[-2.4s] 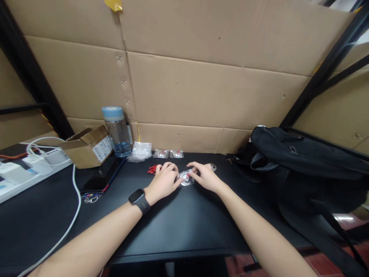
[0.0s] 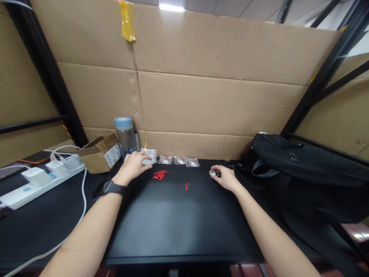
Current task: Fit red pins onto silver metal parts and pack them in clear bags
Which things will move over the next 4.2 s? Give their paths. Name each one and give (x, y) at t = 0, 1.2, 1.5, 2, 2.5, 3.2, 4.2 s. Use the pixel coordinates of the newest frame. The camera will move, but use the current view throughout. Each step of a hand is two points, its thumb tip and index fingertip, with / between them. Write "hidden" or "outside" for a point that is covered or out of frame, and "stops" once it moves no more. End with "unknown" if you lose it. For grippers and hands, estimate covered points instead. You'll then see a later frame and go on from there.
clear plastic bag: (148, 160) (181, 163) stops
silver metal disc: (213, 173) (196, 181) (193, 179) (191, 181) stops
red pin: (187, 186) (187, 181) (187, 180) (188, 179) (187, 181) (188, 179) (189, 178)
left hand: (152, 164)/(152, 160) (187, 185)/(184, 188) (188, 181)/(187, 181) stops
right hand: (214, 176)/(211, 169) (197, 187)/(194, 178) (195, 186)/(192, 174) (192, 188)/(190, 175) (192, 187)/(190, 174) (191, 188)/(189, 175) (193, 181)/(189, 178)

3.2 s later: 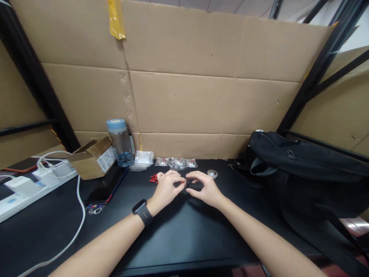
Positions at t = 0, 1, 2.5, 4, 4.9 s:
silver metal disc: (187, 183) (187, 181) (185, 192) stops
silver metal disc: (212, 174) (212, 174) (211, 172) (186, 177) (197, 185)
red pin: hidden hidden hidden (185, 176) (201, 184)
left hand: (185, 183)/(187, 184) (185, 180)/(186, 184) (165, 175)/(166, 175) (184, 178)/(185, 179) (188, 190)/(189, 186)
right hand: (188, 190)/(186, 177) (190, 183)/(186, 179) (211, 174)/(207, 169) (186, 185)/(188, 176) (201, 181)/(201, 184)

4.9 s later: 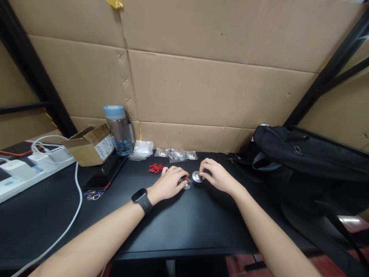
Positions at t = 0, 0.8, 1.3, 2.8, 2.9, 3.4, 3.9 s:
clear plastic bag: (178, 156) (178, 156) (178, 156) (179, 156) (179, 157) (181, 161) (186, 167)
silver metal disc: (187, 184) (181, 184) (183, 165) (183, 180) (182, 180) (188, 177) (197, 175)
silver metal disc: (197, 177) (195, 182) (192, 167) (184, 178) (184, 178) (190, 176) (198, 175)
left hand: (188, 181)/(189, 178) (183, 179)/(181, 183) (181, 163)/(182, 167) (174, 167)/(179, 162) (175, 167)/(181, 162) (176, 169)/(182, 166) (185, 183)/(193, 179)
right hand: (202, 173)/(202, 176) (198, 182)/(196, 185) (193, 169)/(195, 168) (185, 184)/(180, 178) (185, 185)/(180, 179) (191, 184)/(185, 177) (199, 178)/(190, 172)

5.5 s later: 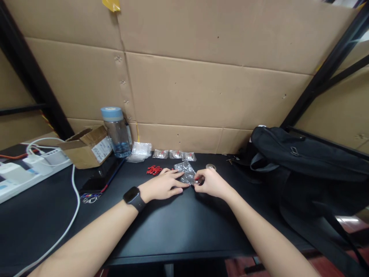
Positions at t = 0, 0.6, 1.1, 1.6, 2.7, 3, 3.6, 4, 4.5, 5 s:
clear plastic bag: (185, 172) (184, 172) (183, 170) (184, 174) (189, 170) (189, 172) (188, 174) (187, 174) (204, 156) (201, 155)
silver metal disc: (197, 182) (192, 180) (188, 178) (191, 171) hidden hidden hidden hidden hidden hidden
silver metal disc: (198, 181) (193, 180) (189, 177) (191, 170) hidden hidden hidden hidden hidden hidden
left hand: (182, 191)/(190, 186) (182, 191)/(190, 186) (182, 193)/(190, 187) (182, 194)/(191, 189) (180, 173)/(178, 176) (179, 173)/(180, 170) (184, 181)/(187, 172) (182, 176)/(183, 178) (171, 175)/(173, 167) (166, 162)/(167, 165)
right hand: (196, 185)/(194, 183) (193, 185)/(188, 181) (191, 180)/(188, 180) (189, 175)/(190, 170) (196, 172)/(196, 174) (196, 173)/(195, 167) (191, 177)/(187, 173) (189, 178)/(187, 173) (206, 157)/(208, 153) (208, 161)/(207, 157)

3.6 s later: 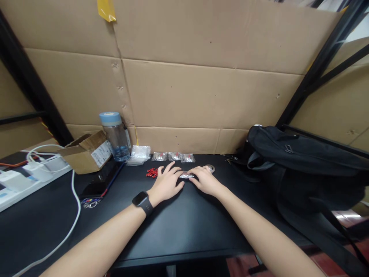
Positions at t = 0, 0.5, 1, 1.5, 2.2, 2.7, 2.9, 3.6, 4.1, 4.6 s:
clear plastic bag: (186, 175) (185, 175) (202, 157) stops
silver metal disc: (210, 168) (210, 168) (210, 168) (210, 168) (209, 167) (192, 169) (186, 168) (180, 172) stops
red pin: hidden hidden (165, 173) (165, 173) (173, 175) (175, 177) (177, 173) (178, 171) (182, 173) (181, 174)
left hand: (183, 182)/(186, 174) (182, 177)/(183, 179) (171, 177)/(172, 168) (165, 164)/(166, 167) (169, 177)/(172, 180) (175, 176)/(174, 178) (178, 173)/(176, 174) (179, 172)/(181, 174) (179, 172)/(180, 175) (177, 173)/(178, 177)
right hand: (191, 178)/(187, 175) (188, 179)/(186, 174) (205, 157)/(206, 154) (207, 162)/(206, 158) (210, 170)/(206, 164) (193, 175)/(189, 166) (188, 175)/(185, 163) (181, 181)/(180, 165) (184, 172)/(181, 173) (184, 174)/(183, 176)

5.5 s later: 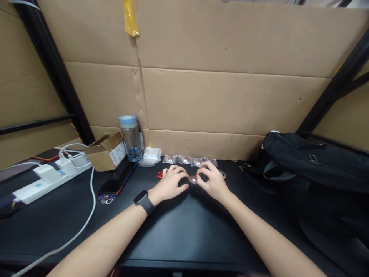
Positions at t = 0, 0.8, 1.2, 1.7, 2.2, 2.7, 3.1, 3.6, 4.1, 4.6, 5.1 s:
silver metal disc: (223, 175) (223, 175) (223, 175) (220, 174) (220, 174) (185, 164) (184, 165) (185, 167) (186, 167) (186, 179) (186, 188)
red pin: hidden hidden hidden (175, 167) (180, 173) (182, 165) (184, 164) (184, 167) (185, 167) (189, 180) (189, 184)
left hand: (188, 184)/(190, 179) (166, 168)/(169, 167) (171, 174)/(170, 174) (175, 170)/(176, 171) (181, 174)/(181, 172) (183, 166)/(184, 166) (184, 167)/(186, 167) (183, 167)/(184, 168) (182, 169)/(184, 170) (181, 166)/(182, 167) (178, 177)/(182, 176)
right hand: (198, 176)/(197, 177) (200, 181)/(200, 183) (212, 177)/(209, 170) (223, 178)/(215, 170) (222, 175)/(216, 172) (188, 169)/(185, 161) (187, 175)/(187, 163) (186, 175)/(189, 164) (187, 172)/(187, 172) (189, 178)/(190, 182) (192, 180)/(192, 183)

